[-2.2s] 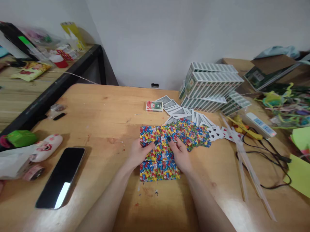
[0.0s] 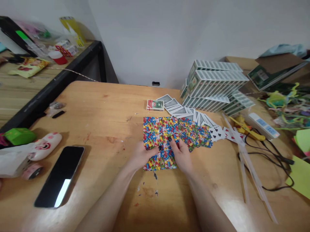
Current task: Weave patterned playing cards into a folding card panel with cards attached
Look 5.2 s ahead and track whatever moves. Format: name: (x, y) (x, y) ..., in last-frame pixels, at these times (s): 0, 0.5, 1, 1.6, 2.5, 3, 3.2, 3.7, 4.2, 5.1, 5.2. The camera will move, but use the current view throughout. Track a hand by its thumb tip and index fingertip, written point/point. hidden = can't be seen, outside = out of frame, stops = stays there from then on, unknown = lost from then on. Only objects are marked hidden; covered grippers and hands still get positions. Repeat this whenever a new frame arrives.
colorful woven playing card panel: (161, 144) (160, 146) (155, 156) (155, 158) (155, 157) (155, 161) (156, 162) (157, 163) (156, 157) (162, 149) (164, 148)
left hand: (160, 149)/(160, 144) (160, 152)/(161, 145) (150, 137)/(149, 132) (152, 139)/(149, 128) (152, 140)/(148, 127) (153, 140)/(152, 134) (154, 141)/(153, 135) (155, 141)/(155, 136) (148, 136)/(147, 138) (151, 137)/(150, 143) (151, 138)/(150, 146)
right hand: (171, 140)/(169, 144) (171, 139)/(170, 134) (170, 141)/(174, 128) (168, 142)/(173, 129) (165, 143)/(166, 130) (165, 145)/(165, 134) (164, 145)/(166, 135) (168, 143)/(169, 137) (166, 142)/(163, 139) (174, 138)/(172, 140) (177, 137)/(175, 136)

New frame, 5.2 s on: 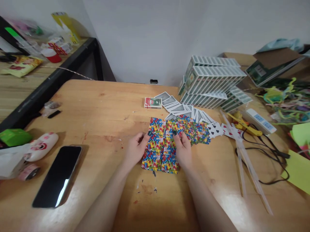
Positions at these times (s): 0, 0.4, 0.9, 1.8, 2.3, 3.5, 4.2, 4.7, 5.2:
colorful woven playing card panel: (162, 146) (160, 145) (160, 145) (156, 141) (157, 143) (159, 141) (162, 132) (157, 152) (156, 143)
left hand: (149, 135)/(148, 144) (145, 135)/(147, 141) (147, 135)/(148, 141) (150, 135)/(147, 142) (151, 136)/(149, 143) (150, 136)/(146, 147) (149, 141)/(149, 136) (150, 144)/(149, 147) (150, 142)/(151, 132)
right hand: (175, 134)/(173, 134) (166, 141)/(164, 137) (165, 140)/(164, 137) (166, 139)/(163, 136) (165, 140)/(162, 139) (165, 140)/(164, 142) (179, 134)/(177, 138) (176, 135)/(170, 129) (170, 139)/(171, 127)

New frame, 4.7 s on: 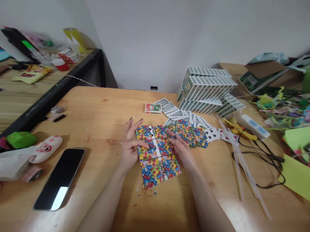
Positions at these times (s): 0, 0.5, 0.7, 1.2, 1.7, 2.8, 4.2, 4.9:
colorful woven playing card panel: (157, 155) (156, 146) (153, 148) (154, 150) (149, 147) (149, 152) (149, 152) (151, 153)
left hand: (150, 147)/(149, 149) (150, 145)/(151, 136) (153, 145)/(151, 140) (154, 143)/(154, 140) (149, 142)/(148, 138) (150, 146)/(150, 141) (151, 148)/(150, 143) (155, 150)/(154, 141)
right hand: (175, 138)/(169, 133) (169, 142)/(170, 131) (166, 144)/(167, 132) (164, 144)/(167, 131) (168, 144)/(164, 140) (167, 150)/(162, 147) (166, 151)/(162, 152) (162, 155)/(164, 156)

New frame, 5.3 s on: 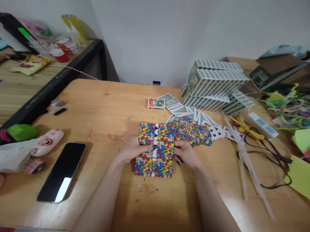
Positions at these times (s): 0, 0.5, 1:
left hand: (155, 147)/(156, 141) (153, 137)/(149, 129) (154, 138)/(150, 130)
right hand: (167, 150)/(171, 155) (171, 142)/(168, 147) (169, 144)/(166, 147)

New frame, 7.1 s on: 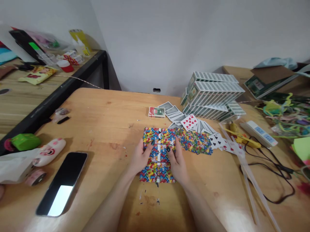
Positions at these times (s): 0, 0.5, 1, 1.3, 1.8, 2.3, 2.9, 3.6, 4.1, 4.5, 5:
colorful woven playing card panel: (159, 155) (160, 156) (161, 170) (160, 171) (160, 171) (160, 157) (162, 158) (160, 156) (158, 161) (159, 161) (163, 151)
left hand: (152, 143)/(153, 140) (154, 144)/(154, 141) (154, 145)/(153, 137) (153, 144)/(153, 143) (154, 145)/(154, 145) (149, 140)/(150, 141) (155, 145)/(154, 148) (154, 143)/(154, 142) (158, 149)/(157, 145) (160, 150)/(159, 145) (154, 156)/(154, 151)
right hand: (170, 150)/(176, 137) (169, 149)/(175, 137) (168, 149)/(170, 136) (168, 150)/(168, 141) (168, 150)/(167, 141) (170, 148)/(167, 142) (171, 149)/(178, 136) (170, 149)/(171, 138) (167, 150)/(165, 140) (168, 151)/(166, 141) (182, 143)/(177, 141)

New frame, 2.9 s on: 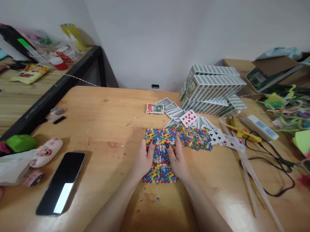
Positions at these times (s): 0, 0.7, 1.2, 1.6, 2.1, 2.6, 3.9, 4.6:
colorful woven playing card panel: (160, 155) (159, 153) (157, 159) (157, 159) (162, 149) (160, 155) (157, 163) (147, 144)
left hand: (153, 143)/(152, 146) (152, 141)/(153, 140) (156, 147)/(156, 142) (158, 147)/(157, 142) (152, 154)/(153, 149) (145, 145)/(147, 148) (150, 141)/(150, 138) (126, 134)/(122, 133)
right hand: (169, 146)/(177, 133) (169, 146)/(169, 135) (165, 147)/(163, 137) (166, 149)/(164, 138) (181, 140)/(176, 138) (182, 140)/(171, 138) (166, 148)/(171, 134) (168, 150)/(167, 142)

